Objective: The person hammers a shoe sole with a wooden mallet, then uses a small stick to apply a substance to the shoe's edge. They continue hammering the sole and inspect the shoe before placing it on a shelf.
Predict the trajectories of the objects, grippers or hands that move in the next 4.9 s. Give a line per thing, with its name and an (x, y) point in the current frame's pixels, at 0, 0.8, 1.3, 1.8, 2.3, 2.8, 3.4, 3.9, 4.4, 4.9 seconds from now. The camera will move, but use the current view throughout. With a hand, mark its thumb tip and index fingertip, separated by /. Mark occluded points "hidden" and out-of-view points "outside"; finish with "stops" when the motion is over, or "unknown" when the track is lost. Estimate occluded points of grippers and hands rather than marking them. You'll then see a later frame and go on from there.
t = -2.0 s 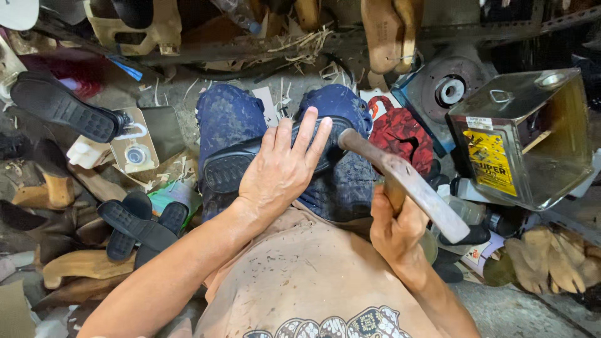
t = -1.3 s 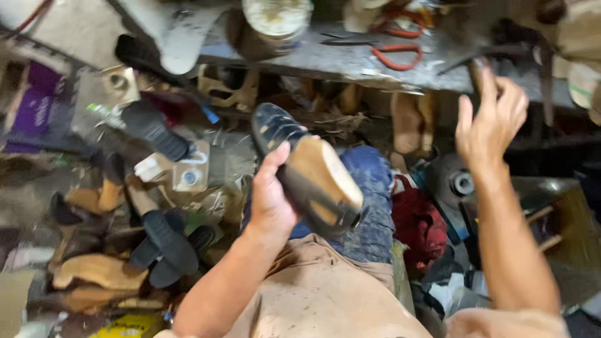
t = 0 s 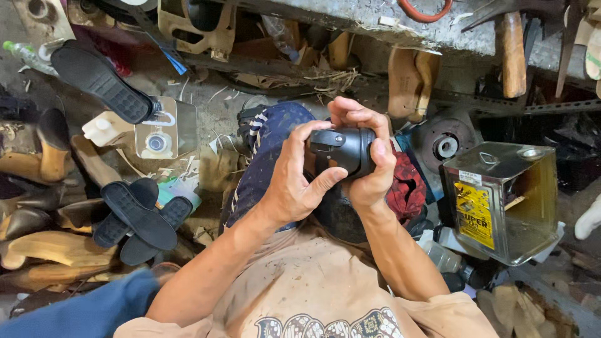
black leather shoe on a wooden last: (338, 153) (330, 172) (305, 220) (300, 240) (291, 220) (286, 218) (278, 222) (281, 225) (279, 239) (278, 243)
thin wooden stick: hidden hidden hidden hidden hidden (460, 21) hidden hidden (336, 287) (351, 300)
left hand: (347, 176)/(324, 125) (362, 214)/(281, 138) (314, 261)/(312, 195) (308, 282)/(289, 197) (306, 252)/(268, 181) (302, 251)/(264, 180) (307, 258)/(258, 185) (307, 263)/(269, 190) (295, 274)/(269, 207) (294, 278)/(274, 212)
right hand: (381, 145)/(354, 124) (402, 173)/(373, 114) (318, 262)/(350, 174) (339, 262)/(352, 160) (496, 35)/(504, 13) (488, 23)/(482, 20) (498, 38)/(490, 32) unknown

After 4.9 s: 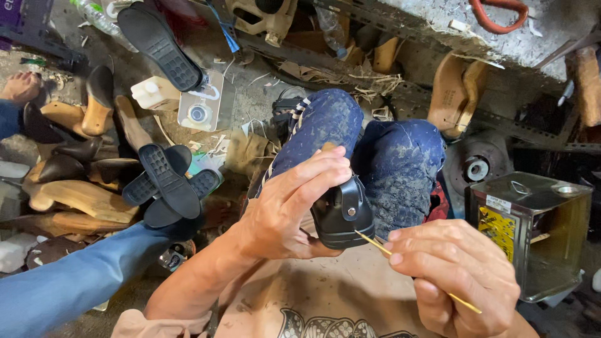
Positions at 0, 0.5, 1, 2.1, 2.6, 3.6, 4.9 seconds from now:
black leather shoe on a wooden last: (341, 208) (326, 202) (306, 198) (289, 200) (284, 202) (357, 168) (366, 176)
thin wooden stick: (417, 271) (399, 265) (368, 250) (342, 221) (333, 223) (423, 164) (434, 212)
left hand: (350, 246)/(343, 177) (330, 243)/(313, 182) (304, 246)/(270, 184) (274, 253)/(231, 201) (274, 254)/(219, 203) (330, 197)/(370, 197) (339, 212)/(376, 200)
right hand: (426, 289)/(398, 265) (406, 278)/(379, 262) (380, 259)/(352, 252) (353, 227)/(332, 223) (338, 229)/(321, 224) (404, 195)/(408, 169) (437, 217)/(422, 212)

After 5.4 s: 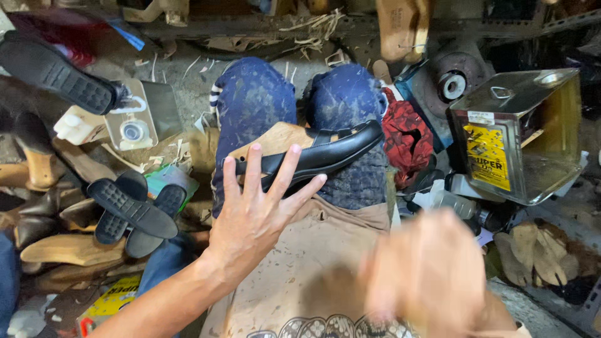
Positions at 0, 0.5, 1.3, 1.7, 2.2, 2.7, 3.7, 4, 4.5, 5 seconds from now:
black leather shoe on a wooden last: (305, 153) (304, 153) (301, 153) (303, 154) (306, 153) (305, 151) (296, 211) (320, 170) (327, 178) (348, 187)
thin wooden stick: (372, 207) (367, 239) (369, 178) (396, 162) (419, 146) (426, 129) (339, 197) (378, 159) (383, 182) (443, 296)
left hand: (285, 199)/(323, 180) (287, 199)/(324, 181) (286, 203)/(324, 180) (283, 198)/(322, 179) (275, 198)/(321, 180) (272, 200)/(319, 182) (268, 210)/(262, 189) (333, 241)/(296, 151) (353, 228)/(348, 180) (392, 225)/(386, 194)
right hand: (463, 284)/(478, 292) (352, 252)/(335, 234) (374, 186)/(362, 182) (404, 165)/(390, 162) (433, 145)/(405, 149) (439, 132)/(414, 128) (313, 285)/(323, 242) (344, 212)/(358, 168) (355, 228)/(365, 188) (439, 329)/(420, 284)

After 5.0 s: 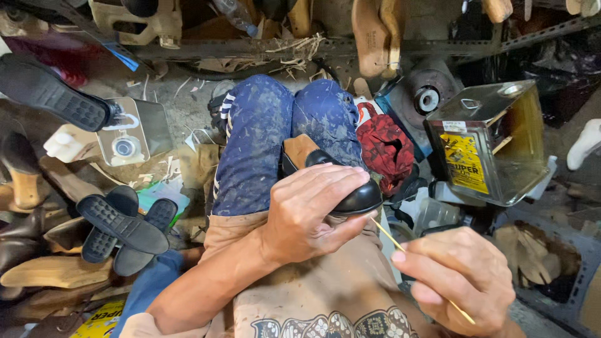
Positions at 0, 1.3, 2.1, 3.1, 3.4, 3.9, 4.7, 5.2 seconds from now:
black leather shoe on a wooden last: (333, 178) (326, 175) (313, 178) (276, 178) (268, 177) (264, 177) (251, 174) (260, 174)
thin wooden stick: (422, 270) (408, 252) (374, 245) (355, 213) (317, 218) (325, 189) (267, 177) (265, 217)
left hand: (374, 210)/(366, 182) (362, 216)/(354, 181) (327, 217)/(316, 181) (266, 224)/(249, 192) (239, 230)/(223, 197) (226, 231)/(208, 202) (223, 230)/(255, 210) (221, 230)/(240, 218)
right hand: (419, 298)/(402, 263) (410, 272)/(388, 246) (380, 259)/(353, 242) (369, 223)/(341, 219) (325, 225)/(304, 223) (333, 201)/(308, 194) (265, 213)/(253, 176) (262, 223)/(244, 221)

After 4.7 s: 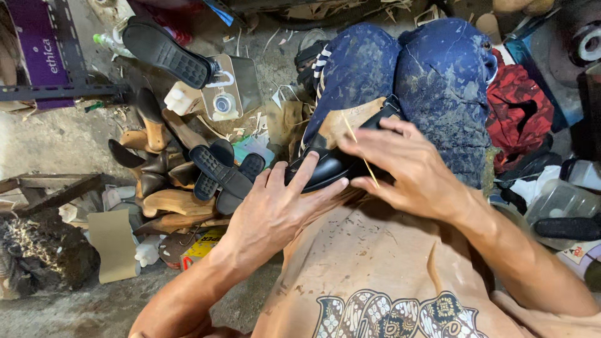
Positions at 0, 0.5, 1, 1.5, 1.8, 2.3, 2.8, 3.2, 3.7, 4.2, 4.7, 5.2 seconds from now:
black leather shoe on a wooden last: (343, 146) (352, 146) (353, 145) (354, 146) (354, 147) (353, 146) (355, 148) (354, 147) (393, 172) (376, 200) (391, 198) (404, 136)
thin wooden stick: (361, 150) (355, 197) (376, 187) (389, 180) (414, 162) (435, 158) (434, 160) (455, 143) (537, 182) (469, 190) (462, 183) (547, 148)
left hand: (309, 199)/(343, 184) (308, 200)/(327, 191) (308, 200)/(343, 185) (309, 199)/(341, 187) (302, 197)/(343, 188) (299, 200)/(343, 188) (293, 201)/(342, 188) (286, 202)/(336, 189) (305, 193)/(322, 184) (395, 269)/(376, 172) (401, 266)/(399, 179) (473, 175)/(494, 82)
right hand: (354, 189)/(345, 150) (352, 204)/(333, 197) (369, 194)/(358, 191) (385, 183)/(373, 185) (415, 163)/(401, 164) (437, 158)/(420, 161) (435, 159)/(418, 165) (466, 141)/(438, 142) (444, 236)/(505, 165) (408, 235)/(437, 189) (414, 229)/(434, 181) (511, 164)/(527, 128)

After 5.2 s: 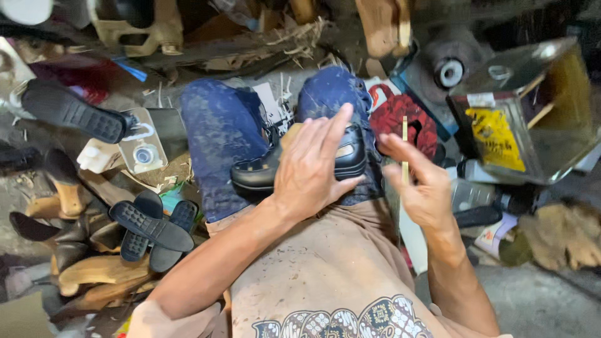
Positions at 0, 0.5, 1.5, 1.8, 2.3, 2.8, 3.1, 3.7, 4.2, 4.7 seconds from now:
black leather shoe on a wooden last: (299, 161) (313, 158) (314, 154) (319, 152) (326, 153) (316, 154) (317, 151) (303, 152) (310, 150) (300, 169)
thin wooden stick: (405, 155) (363, 185) (399, 179) (406, 171) (400, 162) (382, 180) (363, 176) (330, 184) (428, 41) outside
left hand: (363, 185)/(346, 112) (349, 172)/(343, 112) (353, 183)/(341, 110) (356, 176)/(342, 109) (352, 179)/(341, 109) (359, 181)/(348, 110) (322, 178)/(289, 127) (315, 180)/(283, 133) (316, 183)/(299, 131) (270, 208)/(258, 171)
right hand: (385, 172)/(389, 142) (355, 188)/(344, 183) (399, 178)/(381, 179) (409, 169)/(388, 171) (412, 158)/(384, 167) (381, 179)/(366, 181) (361, 177)/(348, 177) (327, 187)/(320, 188) (424, 42)/(413, 31) outside

